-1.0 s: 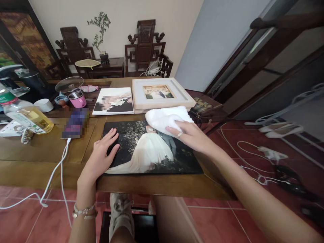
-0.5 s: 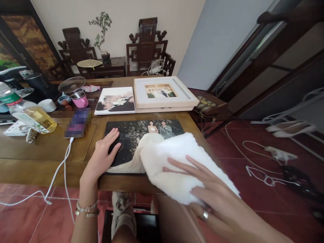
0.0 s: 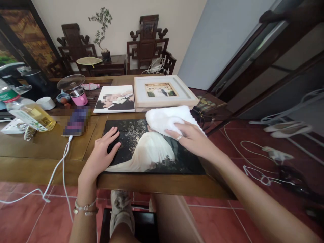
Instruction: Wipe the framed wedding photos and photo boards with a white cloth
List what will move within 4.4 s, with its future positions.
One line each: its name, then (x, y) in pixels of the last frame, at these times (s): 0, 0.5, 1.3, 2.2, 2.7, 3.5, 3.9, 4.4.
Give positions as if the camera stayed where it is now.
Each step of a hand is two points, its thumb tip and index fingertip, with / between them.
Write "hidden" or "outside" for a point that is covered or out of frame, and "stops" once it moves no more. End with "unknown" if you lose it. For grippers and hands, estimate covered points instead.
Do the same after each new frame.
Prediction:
white cloth: (171, 121) (176, 167) (175, 147) (161, 128) (168, 147) (154, 146) (176, 131) (162, 149)
right hand: (166, 131)/(175, 140) (179, 199)/(181, 212) (170, 168)/(170, 176) (149, 141)/(147, 143) (165, 169)/(168, 177) (146, 170)/(138, 169) (165, 143)/(163, 147) (159, 173)/(151, 173)

